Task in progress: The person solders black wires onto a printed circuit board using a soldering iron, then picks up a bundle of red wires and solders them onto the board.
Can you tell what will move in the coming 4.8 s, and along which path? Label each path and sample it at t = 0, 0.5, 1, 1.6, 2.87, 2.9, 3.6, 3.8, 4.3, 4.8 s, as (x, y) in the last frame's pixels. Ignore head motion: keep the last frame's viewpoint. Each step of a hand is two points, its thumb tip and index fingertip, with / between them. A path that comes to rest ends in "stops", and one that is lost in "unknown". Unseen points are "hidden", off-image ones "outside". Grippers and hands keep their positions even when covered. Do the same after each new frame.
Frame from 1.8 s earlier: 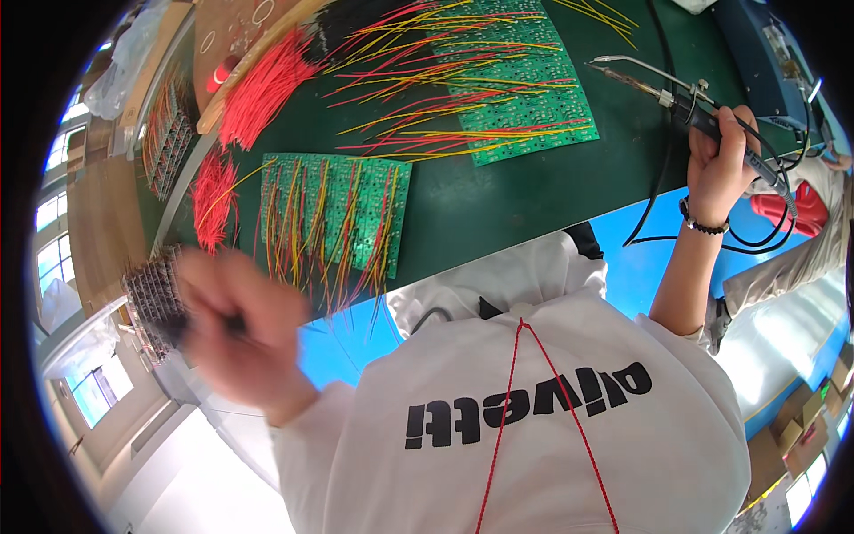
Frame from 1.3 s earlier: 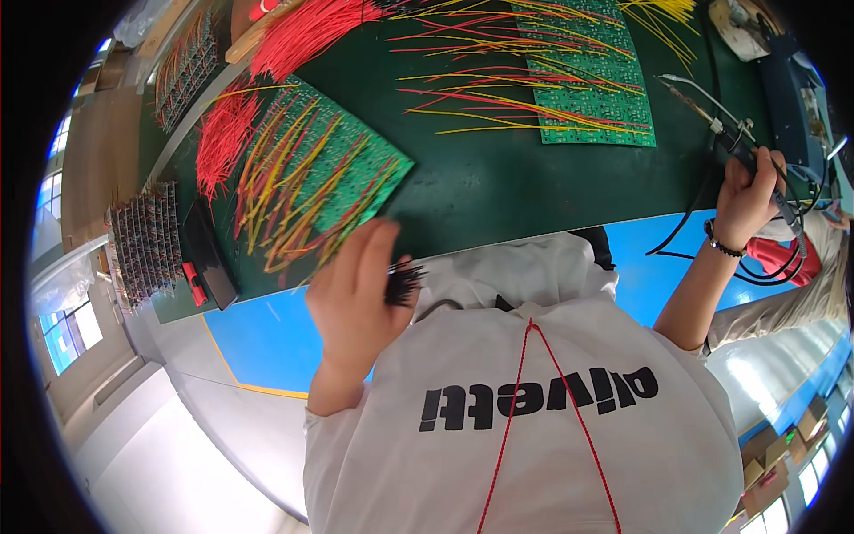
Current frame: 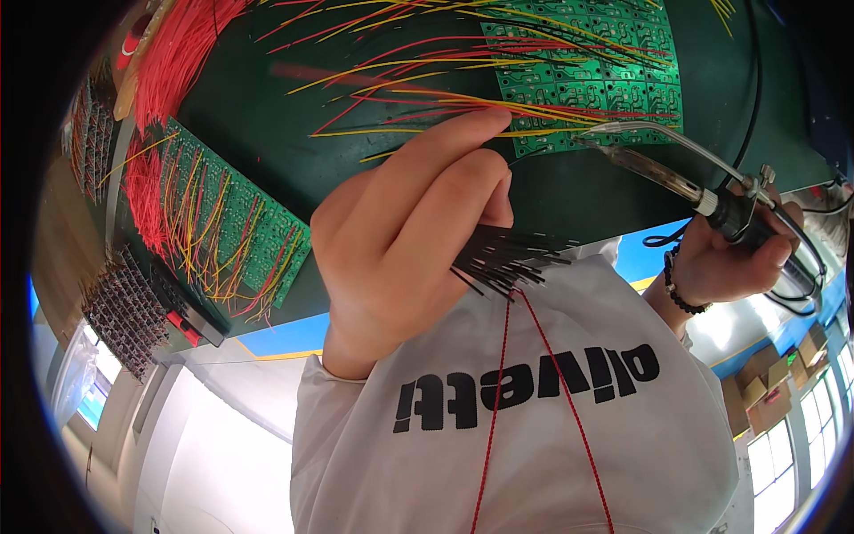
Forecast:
soldering iron with solder feed tube: (723, 211) (704, 212) (698, 208) (710, 214) (729, 211) (729, 211) (730, 216) (730, 217) (734, 223) (721, 220)
bundle of black wires: (494, 256) (505, 246) (508, 246) (504, 241) (486, 313) (484, 309) (520, 269) (514, 260) (541, 258) (554, 243)
left hand: (485, 169)/(484, 164) (479, 160)/(484, 156) (480, 158)/(486, 154) (482, 158)/(484, 155) (498, 250)/(476, 210) (489, 228)/(469, 197) (521, 185)/(513, 175) (513, 180)/(512, 171) (532, 159)/(536, 142) (543, 153)/(544, 137)
right hand: (784, 246)/(760, 211) (774, 232)/(749, 220) (766, 234)/(746, 215) (779, 243)/(754, 225) (787, 232)/(765, 219) (788, 231)/(765, 222) (789, 241)/(775, 234) (792, 254)/(774, 228) (795, 271)/(772, 238) (783, 263)/(763, 237)

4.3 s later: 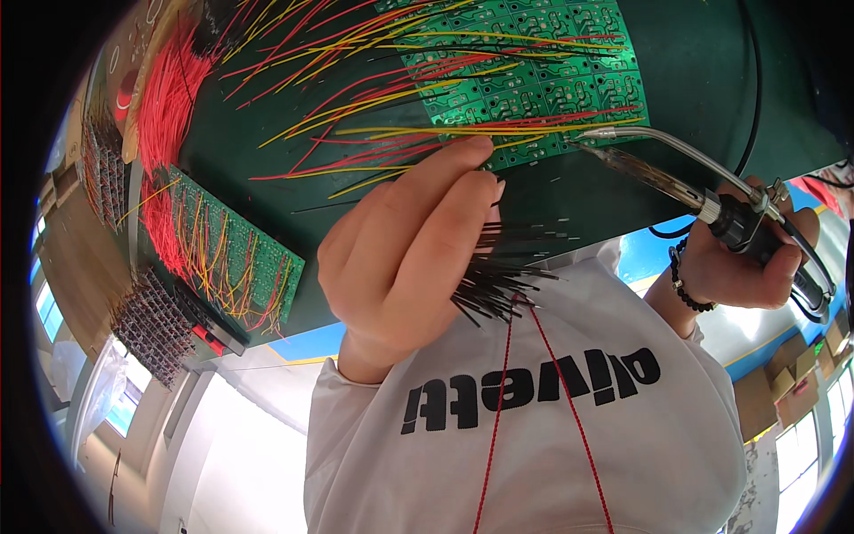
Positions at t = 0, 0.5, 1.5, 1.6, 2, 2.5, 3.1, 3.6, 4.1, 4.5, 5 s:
soldering iron with solder feed tube: (729, 219) (712, 218) (717, 224) (717, 224) (709, 216) (711, 220) (725, 223) (706, 212) (729, 231) (723, 219) (743, 203)
bundle of black wires: (490, 278) (502, 263) (513, 268) (516, 262) (520, 251) (530, 249) (533, 244) (533, 242) (535, 237) (477, 234) (277, 390)
left hand: (480, 178)/(472, 164) (491, 170)/(482, 156) (484, 193)/(497, 156) (484, 192)/(497, 154) (483, 194)/(496, 147) (483, 212)/(499, 153) (480, 209)/(499, 152) (479, 205)/(498, 150) (482, 200)/(502, 145) (467, 177)/(472, 143) (255, 376)/(245, 318)
right hand: (800, 273)/(775, 234) (785, 265)/(763, 233) (788, 256)/(771, 225) (790, 253)/(774, 222) (780, 265)/(763, 225) (780, 249)/(766, 228) (794, 254)/(768, 220) (777, 234)/(766, 216) (795, 254)/(777, 219) (793, 247)/(769, 224) (774, 192)/(767, 191)

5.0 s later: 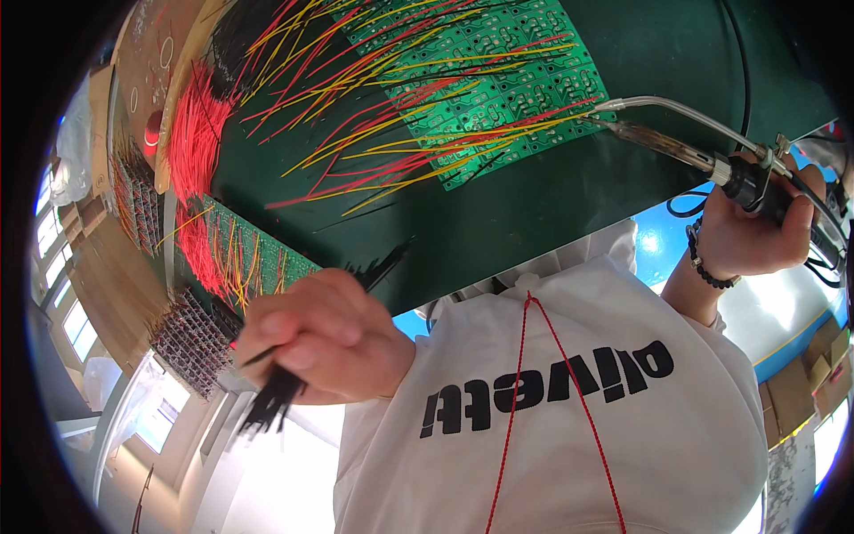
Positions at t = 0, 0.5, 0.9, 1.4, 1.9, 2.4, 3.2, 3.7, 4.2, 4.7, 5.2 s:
soldering iron with solder feed tube: (739, 179) (735, 170) (734, 161) (739, 152) (742, 158) (736, 170) (716, 190) (732, 189) (727, 186) (738, 155) (739, 170)
bundle of black wires: (294, 371) (274, 331) (256, 351) (260, 366) (323, 297) (527, 229) (557, 214) (560, 207) (360, 286) (313, 366) (549, 236)
left hand: (276, 358)/(271, 315) (270, 298)/(261, 273) (253, 318)/(246, 307) (260, 339)/(245, 321) (353, 251)/(326, 255) (498, 183)/(493, 177) (505, 169)/(510, 156) (503, 171)/(509, 154) (393, 198)/(398, 173) (374, 306)/(333, 283) (541, 153)/(546, 135)
right hand: (767, 160)/(763, 161) (743, 151)/(762, 143) (742, 153)/(756, 142) (787, 171)/(767, 136) (793, 183)/(774, 145) (789, 179)/(767, 173) (786, 198)/(773, 192) (798, 197)/(775, 191) (786, 197)/(772, 173) (778, 163)/(797, 153) (775, 166)/(798, 155)

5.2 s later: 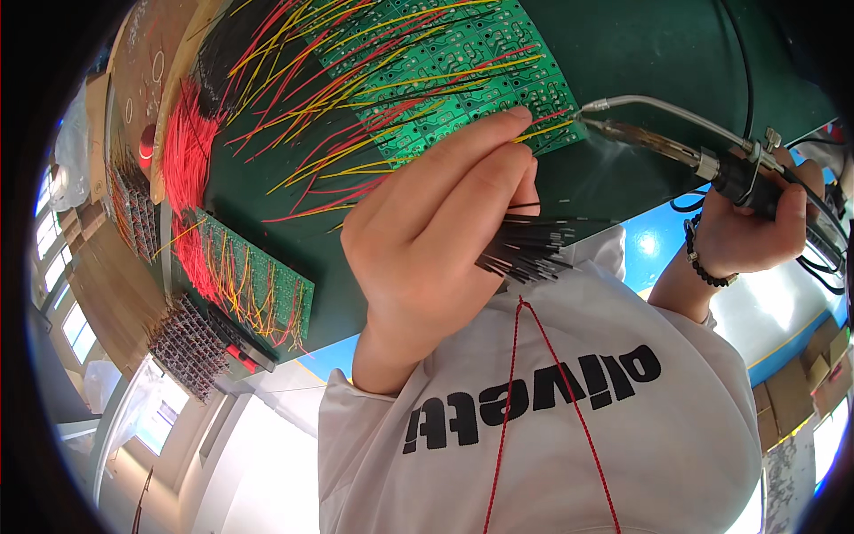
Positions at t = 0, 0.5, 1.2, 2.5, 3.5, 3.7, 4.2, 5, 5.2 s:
soldering iron with solder feed tube: (729, 175) (723, 175) (725, 178) (732, 109) (724, 146) (744, 137) (739, 122) (748, 185) (747, 179)
bundle of black wires: (520, 248) (525, 234) (528, 234) (338, 317) (363, 315) (295, 357) (254, 398) (239, 444) (224, 391)
left hand: (514, 163)/(515, 146) (511, 166)/(512, 150) (506, 171)/(512, 154) (342, 301)/(351, 311) (388, 293)/(373, 299) (313, 324)/(324, 332) (242, 372)/(284, 369) (221, 415)/(246, 396) (220, 364)/(244, 350)
right hand: (766, 170)/(792, 158) (760, 166)/(790, 165) (763, 165)/(792, 170) (764, 103)/(758, 126) (749, 130)/(745, 150) (776, 134)/(780, 140) (770, 129)/(779, 142) (785, 200)/(778, 182) (783, 183)/(778, 177)

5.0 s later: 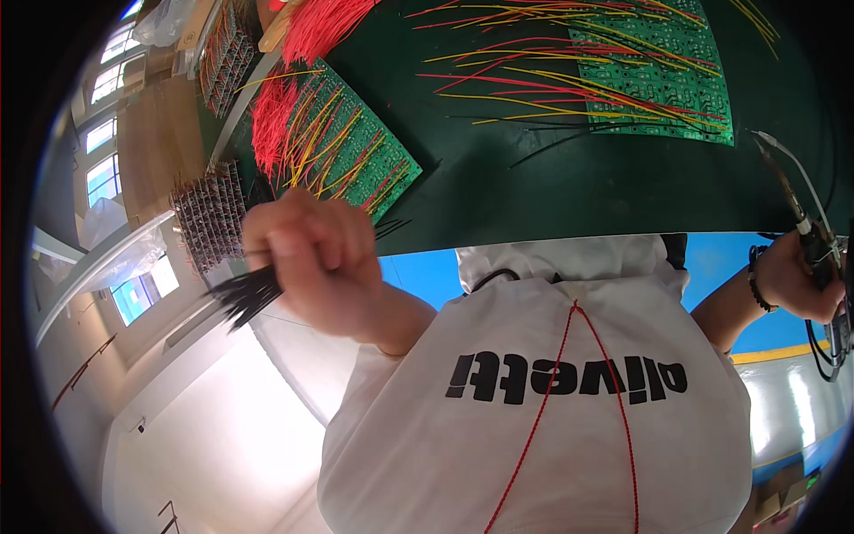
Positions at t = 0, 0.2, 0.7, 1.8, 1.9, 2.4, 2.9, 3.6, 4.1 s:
soldering iron with solder feed tube: (811, 243) (811, 239) (813, 240) (799, 222) (803, 217) (814, 222) (817, 217) (815, 230) (819, 234)
bundle of black wires: (260, 286) (285, 208) (334, 204) hidden outside hidden hidden hidden hidden
left hand: (261, 235)/(306, 231) (308, 168)/(340, 175) (349, 151)/(346, 148) unknown
right hand: (835, 257)/(831, 251) (836, 245)/(831, 248) (825, 220)/(840, 275) (839, 264)/(821, 238) (841, 256)/(822, 239) (837, 248)/(835, 237) (827, 220)/(844, 243) (839, 254)/(833, 251) (830, 209)/(846, 261)

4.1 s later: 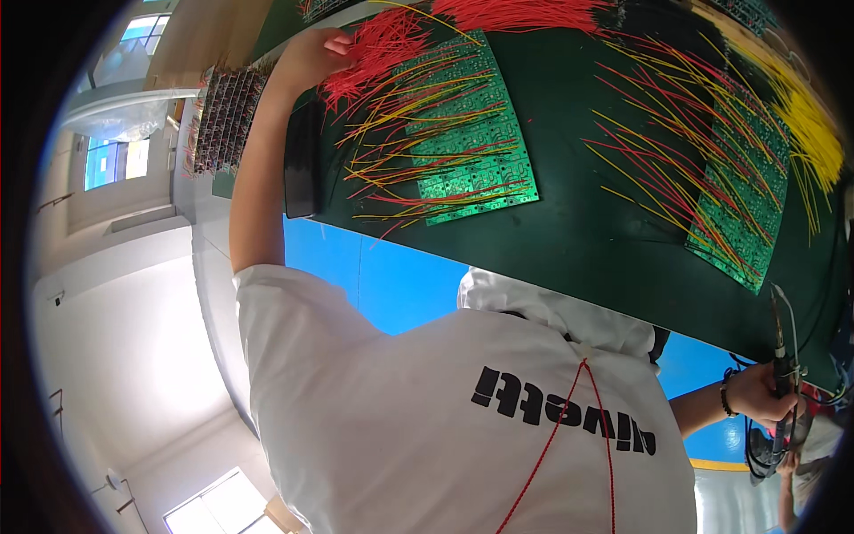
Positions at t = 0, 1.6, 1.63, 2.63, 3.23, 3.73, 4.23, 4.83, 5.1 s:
soldering iron with solder feed tube: (782, 370) (779, 364) (779, 365) (779, 364) (778, 366) (813, 353) hidden (827, 198) (816, 212)
bundle of red wires: (355, 48) (336, 55) (337, 54) (314, 47) (299, 54) (300, 48) outside (706, 45) (689, 68)
left hand: (352, 62)/(351, 42) (336, 61)/(335, 54) (339, 63)/(337, 57) (315, 57)/(317, 46) (305, 60)/(306, 47) (305, 51)/(308, 40) outside (715, 63)/(714, 53) (693, 78)/(702, 67)
right hand: (797, 355)/(798, 393) (794, 355)/(798, 390) (794, 355)/(798, 391) (790, 358)/(801, 392) (791, 358)/(798, 391) (811, 359)/(825, 368) unknown

